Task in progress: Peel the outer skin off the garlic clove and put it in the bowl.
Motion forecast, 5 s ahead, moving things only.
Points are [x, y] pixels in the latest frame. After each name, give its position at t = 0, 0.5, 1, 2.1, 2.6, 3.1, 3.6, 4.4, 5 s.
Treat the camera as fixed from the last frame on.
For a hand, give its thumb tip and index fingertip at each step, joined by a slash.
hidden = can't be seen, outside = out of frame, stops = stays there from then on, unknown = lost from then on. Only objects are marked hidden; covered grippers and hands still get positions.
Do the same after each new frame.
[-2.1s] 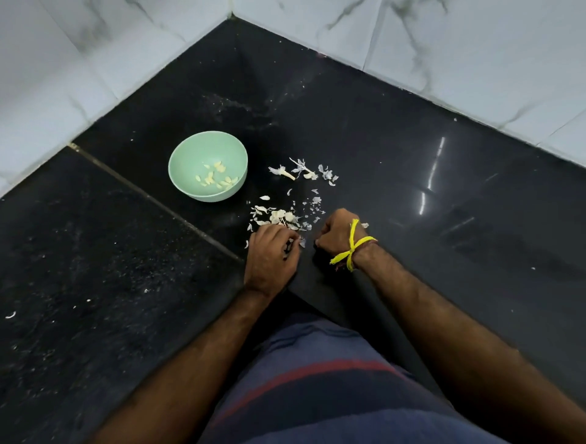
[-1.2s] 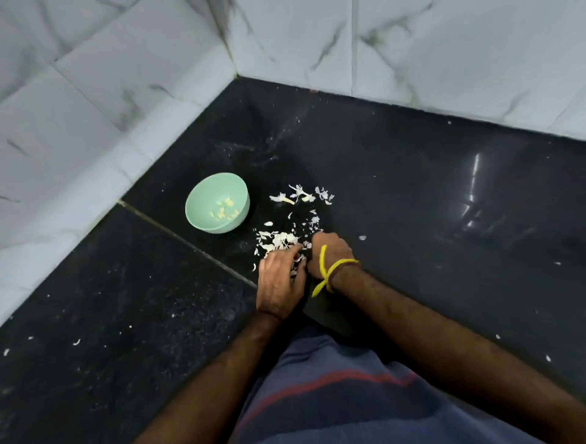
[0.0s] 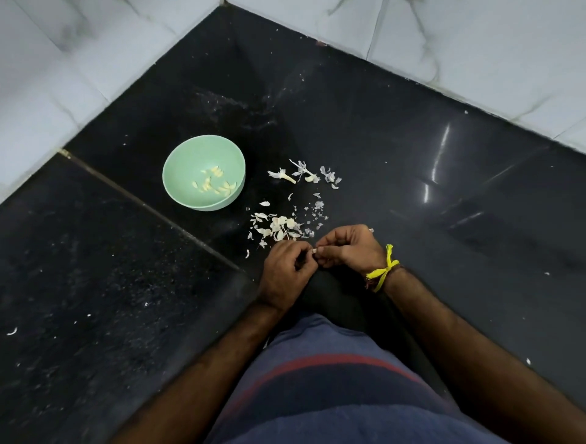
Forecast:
small garlic clove: [314, 251] [319, 247] [317, 244] [323, 229] [324, 227] [319, 228] [316, 234] stops
left hand: [307, 252]/[307, 252] [314, 248]/[312, 249] [308, 245]/[311, 245] [317, 231]/[313, 237] [300, 232]/[311, 232] [315, 229]/[315, 231] [311, 238]/[311, 241] [316, 235]/[312, 239] [319, 234]/[313, 243]
right hand: [318, 253]/[317, 249] [322, 248]/[319, 245] [320, 245]/[316, 243] [328, 229]/[322, 229] [330, 228]/[322, 228] [326, 229]/[321, 227] [319, 240]/[317, 233] [318, 236]/[315, 228] [321, 234]/[318, 227]

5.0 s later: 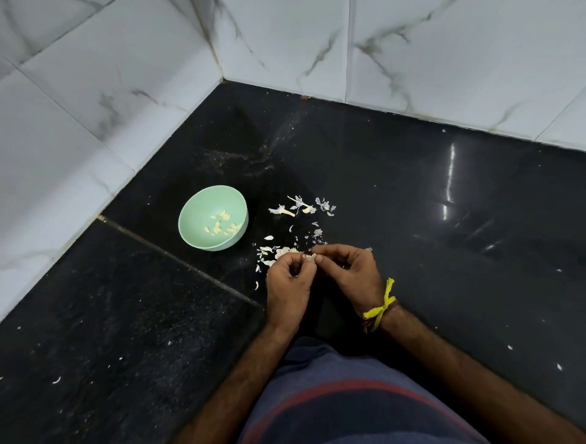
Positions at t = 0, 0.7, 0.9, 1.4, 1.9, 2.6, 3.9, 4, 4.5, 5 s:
small garlic clove: [311, 257] [312, 253] [310, 255] [311, 259] [313, 256] [314, 260] [306, 261] [305, 258] [315, 256] [335, 254]
left hand: [314, 257]/[312, 266] [315, 258]/[312, 258] [311, 258]/[312, 260] [313, 261]/[315, 264] [312, 260]/[312, 262] [304, 256]/[305, 254] [302, 263]/[303, 262] [305, 264]/[304, 262] [302, 264]/[303, 261] [293, 266]/[287, 260]
right hand: [316, 257]/[313, 251] [319, 256]/[316, 253] [318, 258]/[314, 254] [316, 262]/[314, 259] [320, 260]/[315, 255] [315, 265]/[317, 251] [310, 266]/[310, 261] [308, 263]/[309, 260] [316, 256]/[316, 257] [337, 257]/[336, 255]

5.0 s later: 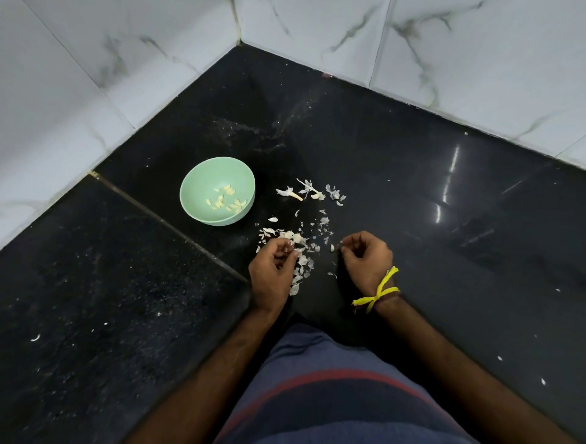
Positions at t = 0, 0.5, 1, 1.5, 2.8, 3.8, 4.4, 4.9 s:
small garlic clove: [341, 245] [284, 216] [225, 186] hidden hidden hidden hidden hidden
left hand: [296, 252]/[291, 245] [297, 252]/[296, 249] [297, 249]/[294, 255] [296, 252]/[291, 256] [296, 228]/[295, 231] [313, 254]/[306, 244] [311, 253]/[305, 244] [305, 252]/[302, 244]
right hand: [342, 249]/[342, 246] [327, 245]/[328, 248] [229, 184]/[224, 183] [306, 196]/[301, 192] [316, 195]/[315, 198] [322, 259]/[320, 260] [328, 265]/[326, 263] [330, 267]/[325, 268]

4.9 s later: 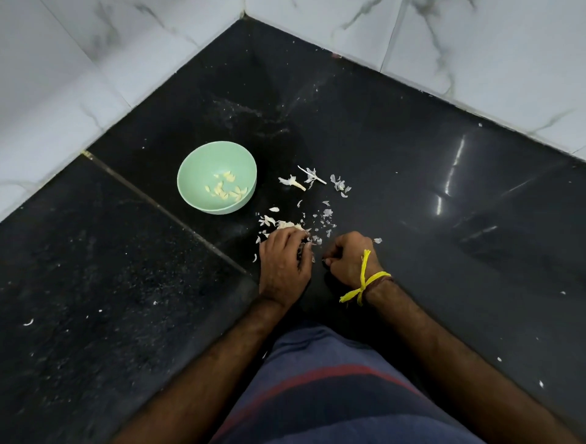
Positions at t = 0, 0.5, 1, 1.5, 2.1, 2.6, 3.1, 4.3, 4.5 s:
plump garlic clove: hidden hidden [331, 247] [333, 240] [335, 230] [332, 229] [331, 234] [335, 243] [336, 242]
left hand: [306, 244]/[303, 236] [309, 247]/[306, 238] [318, 251]/[316, 242] [307, 250]/[307, 241] [325, 235]/[326, 223] [328, 235]/[327, 224] [319, 231]/[320, 228] [328, 243]/[332, 240] [328, 243]/[334, 244]
right hand: [331, 260]/[327, 262] [329, 258]/[326, 261] [333, 248]/[335, 249] [328, 253]/[327, 253] [338, 234]/[335, 231] [337, 235]/[335, 229] [336, 232]/[334, 232] [338, 236]/[335, 241] [337, 235]/[335, 237]

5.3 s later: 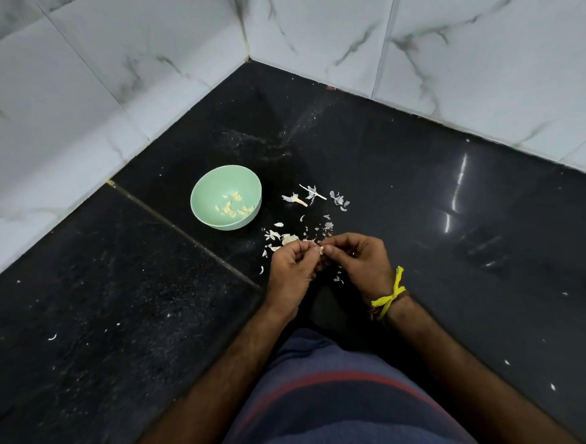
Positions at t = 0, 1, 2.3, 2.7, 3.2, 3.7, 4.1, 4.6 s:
plump garlic clove: [320, 249] [331, 248] [325, 251] [337, 244] [332, 249] [327, 249] stops
left hand: [317, 250]/[323, 254] [329, 251]/[329, 257] [327, 253]/[325, 250] [315, 249]/[321, 244] [329, 251]/[330, 252] [324, 250]/[327, 252] stops
right hand: [325, 250]/[322, 246] [334, 246]/[332, 245] [327, 254]/[330, 249] [341, 244]/[342, 240] [334, 250]/[334, 246] stops

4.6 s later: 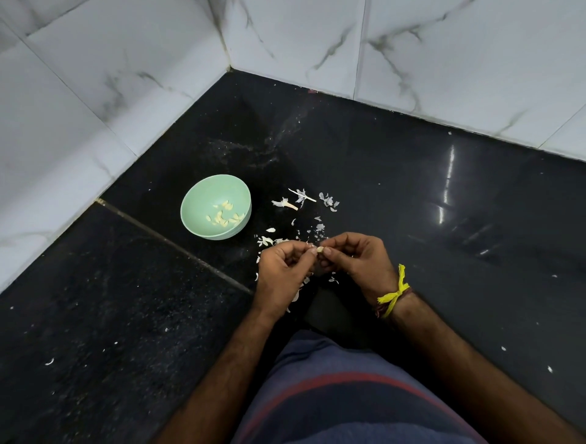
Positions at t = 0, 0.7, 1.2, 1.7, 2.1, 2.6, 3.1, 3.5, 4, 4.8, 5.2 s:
left hand: [312, 253]/[315, 253] [320, 252]/[324, 255] [318, 250]/[321, 254] [318, 251]/[326, 256] [309, 248]/[308, 256] [319, 255]/[315, 259] [324, 249]/[323, 246] [318, 257]/[315, 259] [314, 250]/[311, 252] [318, 249]/[314, 251] [309, 249]/[307, 251]
right hand: [323, 251]/[322, 247] [329, 252]/[322, 248] [326, 251]/[322, 249] [325, 249]/[319, 249] [314, 252]/[309, 245] [324, 247]/[321, 253] [328, 245]/[323, 245] [322, 254]/[321, 251] [319, 250]/[318, 248] [321, 255]/[314, 242] [326, 245]/[320, 241]

